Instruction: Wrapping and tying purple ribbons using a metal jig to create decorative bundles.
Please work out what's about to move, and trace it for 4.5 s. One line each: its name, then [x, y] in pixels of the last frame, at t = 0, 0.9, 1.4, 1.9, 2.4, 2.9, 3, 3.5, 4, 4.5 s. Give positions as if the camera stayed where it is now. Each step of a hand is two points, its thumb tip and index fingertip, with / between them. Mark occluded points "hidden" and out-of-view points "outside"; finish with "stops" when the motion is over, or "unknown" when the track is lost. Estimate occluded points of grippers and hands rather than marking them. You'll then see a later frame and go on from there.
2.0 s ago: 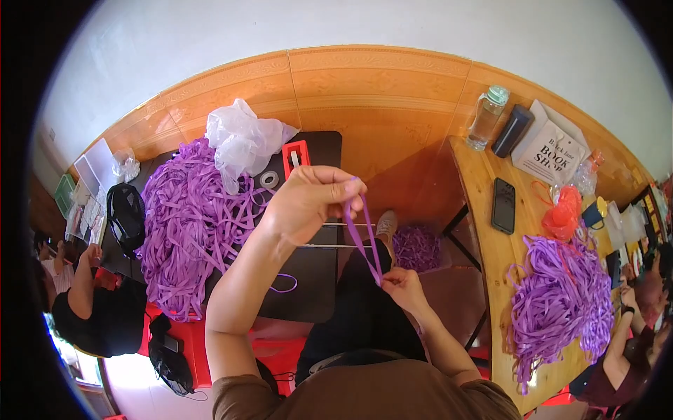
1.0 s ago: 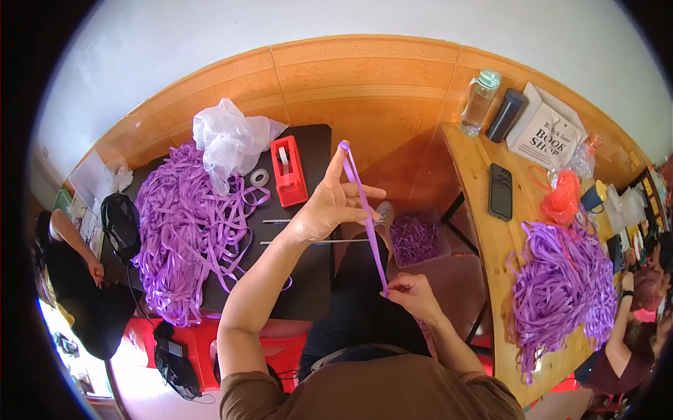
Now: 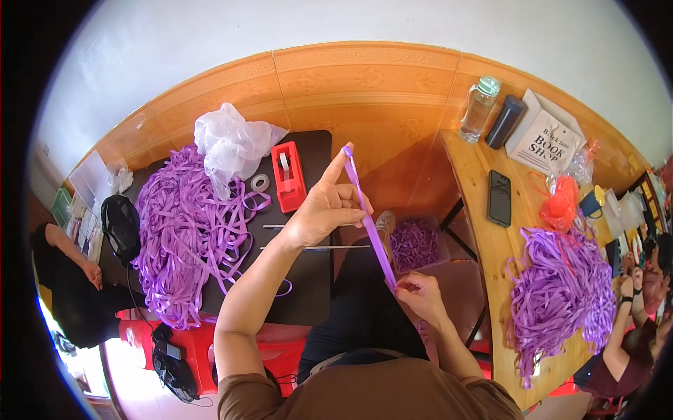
purple ribbon: [369, 223] [386, 275] [376, 299] [368, 303] [379, 308] [363, 286] [363, 287] [359, 304] [381, 302] [374, 302]
left hand: [362, 214]/[348, 148] [380, 282]/[394, 271] [373, 282]/[383, 292] [374, 289]/[378, 296] [359, 289]/[369, 274] [365, 264]/[377, 275] [369, 271]/[378, 283] [371, 293]/[369, 298] [366, 279]/[370, 270] [367, 277]/[373, 286]
right hand: [398, 291]/[398, 287] [400, 270]/[395, 255] [392, 284]/[386, 277] [384, 290]/[379, 281] [386, 282]/[381, 280] [390, 274]/[384, 267] [389, 278]/[382, 269] [388, 292]/[381, 285] [387, 274]/[382, 273] [382, 281]/[376, 270]

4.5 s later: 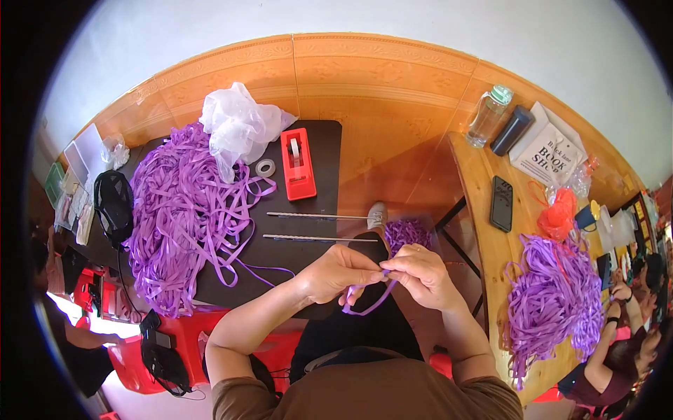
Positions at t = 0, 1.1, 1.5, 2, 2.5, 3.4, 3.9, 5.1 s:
purple ribbon: [383, 297] [385, 277] [383, 236] [402, 293] [392, 276] [363, 234] [364, 258] [357, 286]
left hand: [378, 271]/[382, 281] [381, 244]/[386, 261] [370, 199]/[383, 211] [392, 246]/[399, 251] [387, 278]/[394, 281] [366, 256]/[369, 254] [367, 293]/[370, 292] [357, 327]/[356, 317]
right hand: [392, 276]/[388, 265] [404, 259]/[400, 256] [387, 284]/[384, 280] [404, 294]/[406, 281] [391, 268]/[399, 250] [359, 210]/[357, 205] [354, 260]/[354, 256] [352, 353]/[347, 354]

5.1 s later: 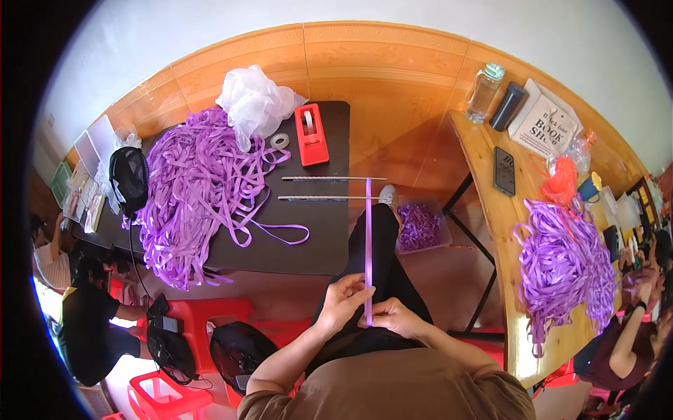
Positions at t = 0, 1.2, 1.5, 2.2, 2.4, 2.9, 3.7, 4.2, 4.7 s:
purple ribbon: [369, 250] [370, 247] [369, 243] [369, 226] [368, 226] [365, 225] [363, 235] [381, 211] [368, 173]
left hand: [370, 290]/[369, 282] [370, 288]/[371, 293] [370, 294]/[370, 297] [375, 184]/[376, 176] [372, 186]/[373, 180] [371, 188]/[368, 182] [372, 186]/[370, 178] [345, 296]/[349, 293] [391, 269]/[388, 252]
right hand: [366, 322]/[361, 323] [374, 235]/[368, 222] [367, 251]/[366, 240] [368, 250]/[368, 244] [366, 250]/[367, 244] [363, 252]/[364, 244] [362, 265]/[360, 254] [375, 202]/[377, 195] [361, 153]/[361, 157]

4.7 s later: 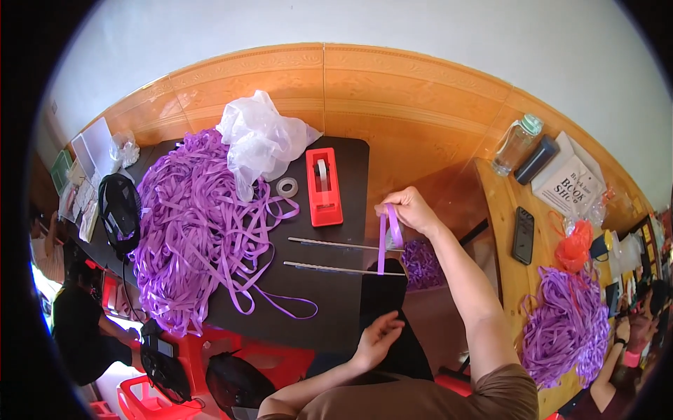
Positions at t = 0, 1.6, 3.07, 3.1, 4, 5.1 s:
purple ribbon: [385, 231] [379, 284] [383, 267] [382, 268] [379, 258] [382, 260]
left hand: [397, 332]/[396, 313] [372, 322]/[378, 320] [383, 267]/[377, 250] [383, 265]/[378, 249] [379, 276]/[386, 272] [366, 269]/[391, 273]
right hand: [379, 208]/[379, 212] [388, 309]/[386, 303] [378, 250]/[378, 256] [378, 253]/[377, 259] [399, 289]/[397, 284] [335, 190]/[339, 195]

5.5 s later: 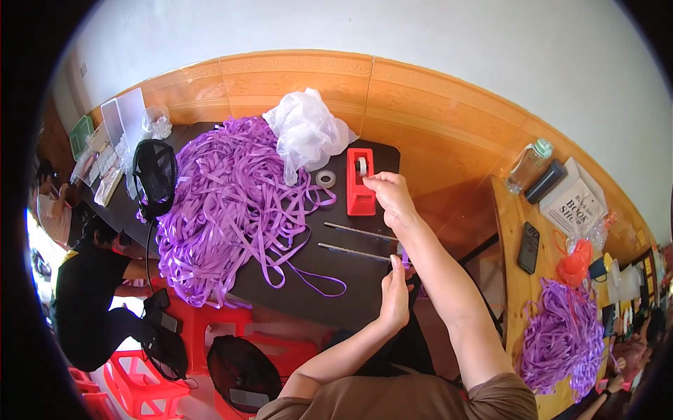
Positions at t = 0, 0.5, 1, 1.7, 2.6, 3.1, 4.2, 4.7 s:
right hand: [363, 181]/[364, 188] [364, 204]/[364, 208] [366, 206]/[367, 211] [410, 232]/[411, 235] [407, 256]/[414, 256] [406, 257]/[414, 258] [408, 259]/[402, 261] [397, 257]/[389, 256]

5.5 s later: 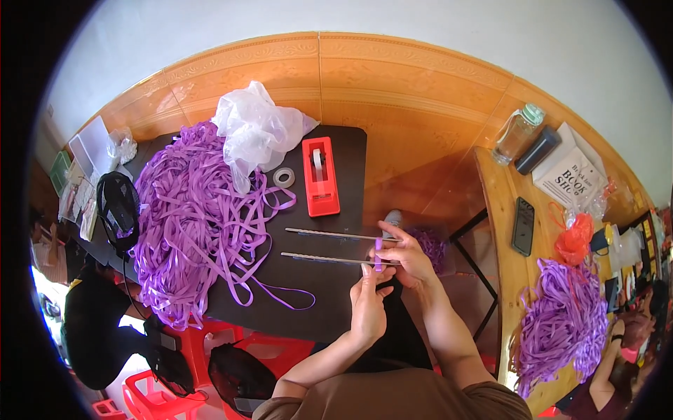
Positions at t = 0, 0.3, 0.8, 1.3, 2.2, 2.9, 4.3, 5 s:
purple ribbon: hidden hidden hidden hidden hidden hidden [392, 278] [422, 288]
left hand: [365, 269]/[387, 269] [363, 270]/[386, 270] [360, 270]/[385, 269] [359, 271]/[384, 268] [372, 273]/[387, 269] [328, 290]/[323, 282] [323, 298]/[332, 301] [419, 301]/[420, 287]
right hand: [380, 253]/[381, 225] [381, 248]/[370, 226] [408, 229]/[373, 223] [389, 251]/[377, 222] [401, 247]/[380, 221] [444, 234]/[446, 224] [434, 263]/[427, 264] [428, 278]/[427, 268]

